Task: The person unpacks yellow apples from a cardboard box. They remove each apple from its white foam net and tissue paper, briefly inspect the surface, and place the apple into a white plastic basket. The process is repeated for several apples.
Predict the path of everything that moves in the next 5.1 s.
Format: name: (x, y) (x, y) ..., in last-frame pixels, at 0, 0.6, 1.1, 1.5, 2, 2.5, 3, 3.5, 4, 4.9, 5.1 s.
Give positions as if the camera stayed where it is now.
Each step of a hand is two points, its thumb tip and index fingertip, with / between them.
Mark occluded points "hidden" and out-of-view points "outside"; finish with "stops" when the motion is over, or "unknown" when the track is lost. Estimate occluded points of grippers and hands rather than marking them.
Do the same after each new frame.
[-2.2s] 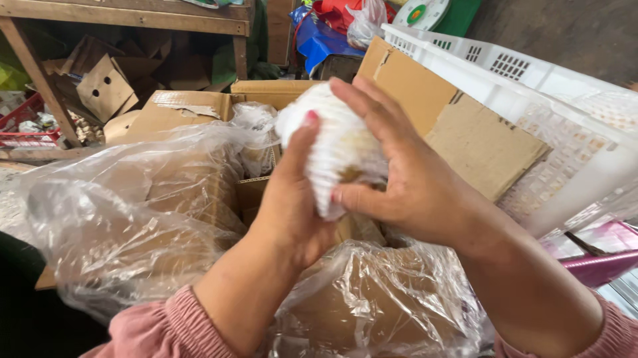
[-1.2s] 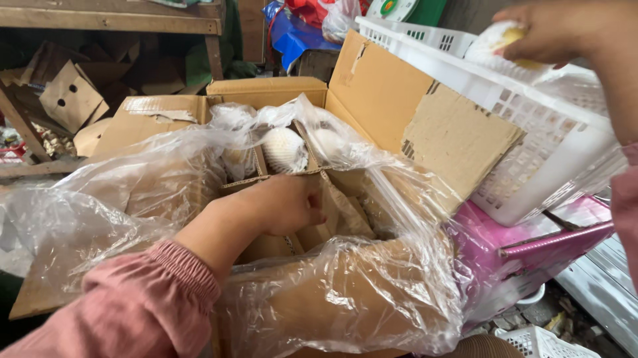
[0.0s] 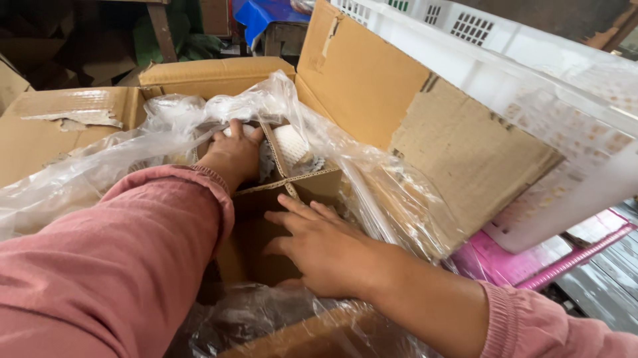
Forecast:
yellow apple: (239, 137) (247, 157) (217, 278) (202, 306) (224, 303) (244, 306) (239, 322) (246, 316) (264, 316) (273, 290) (270, 300)
white foam net: (239, 134) (254, 157) (213, 278) (193, 307) (213, 308) (242, 314) (235, 325) (245, 317) (259, 321) (246, 299) (245, 307)
white tissue paper: hidden hidden hidden hidden (278, 236) (295, 220) (278, 239) (265, 246) (273, 241) (289, 221) (284, 222)
left hand: (254, 164)/(259, 129) (257, 183)/(245, 129) (227, 205)/(265, 231) (199, 193)/(255, 243) (206, 197)/(242, 233) (271, 253)/(241, 207) (267, 253)/(249, 215) (242, 259)/(252, 221) (239, 255)/(253, 225) (215, 234)/(235, 223) (214, 236)/(246, 219)
right hand: (286, 289)/(264, 253) (282, 286)/(278, 254) (258, 281)/(299, 200) (277, 265)/(307, 164) (266, 264)/(281, 187) (293, 225)/(290, 193) (285, 232)/(287, 198) (274, 258)/(279, 203) (269, 273)/(276, 199) (289, 229)/(306, 191) (287, 234)/(294, 192)

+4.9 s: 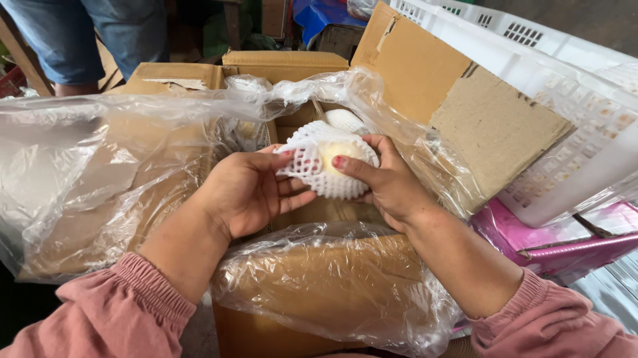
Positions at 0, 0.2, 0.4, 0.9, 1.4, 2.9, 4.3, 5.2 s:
yellow apple: (339, 161) (336, 164) (335, 167) (334, 158) (382, 135) (266, 131) (321, 151) (333, 169)
white foam net: (321, 162) (320, 164) (304, 170) (291, 164) (320, 172) (346, 153) (363, 196) (359, 215)
white tissue paper: (340, 157) (337, 155) (335, 164) (334, 156) (376, 133) (271, 127) (320, 145) (334, 173)
left hand: (284, 154)/(299, 151) (285, 152)/(309, 147) (280, 147)/(312, 150) (268, 133)/(290, 146) (287, 173)/(298, 185) (281, 136)/(254, 107) (313, 186)/(309, 127) (295, 151)/(315, 145)
right hand: (341, 160)/(354, 142) (340, 160)/(344, 142) (329, 171)/(339, 141) (345, 151)/(326, 145) (423, 106)/(345, 114) (374, 136)/(352, 130) (343, 187)/(335, 152) (351, 157)/(317, 165)

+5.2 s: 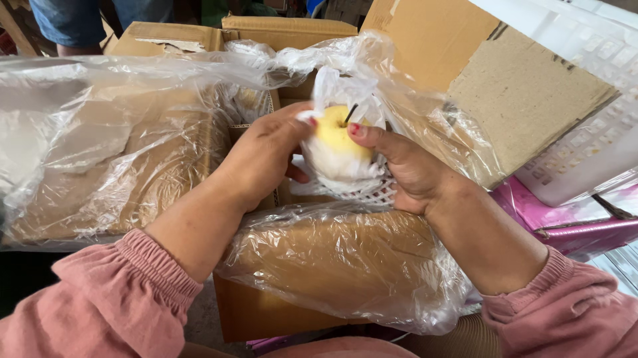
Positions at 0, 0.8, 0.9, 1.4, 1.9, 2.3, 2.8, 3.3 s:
yellow apple: (341, 139) (337, 152) (337, 151) (358, 119) (326, 132) (317, 124) (286, 101) (258, 84)
white foam net: (367, 189) (366, 193) (368, 195) (369, 180) (372, 177) (381, 163) (401, 174) hidden
white tissue paper: (342, 144) (335, 161) (337, 171) (329, 134) (349, 138) (352, 133) (346, 147) (363, 124)
left hand: (302, 119)/(322, 114) (318, 143)/(327, 117) (328, 152)/(333, 117) (323, 136)/(301, 94) (339, 154)/(306, 108) (322, 136)/(300, 97) (240, 77)/(292, 104) (231, 74)/(289, 87)
right hand: (363, 125)/(324, 136) (349, 141)/(328, 151) (350, 140)/(326, 152) (373, 110)/(334, 118) (359, 127)/(364, 124) (377, 120)/(360, 119) (391, 113)/(357, 117) (423, 101)/(383, 96)

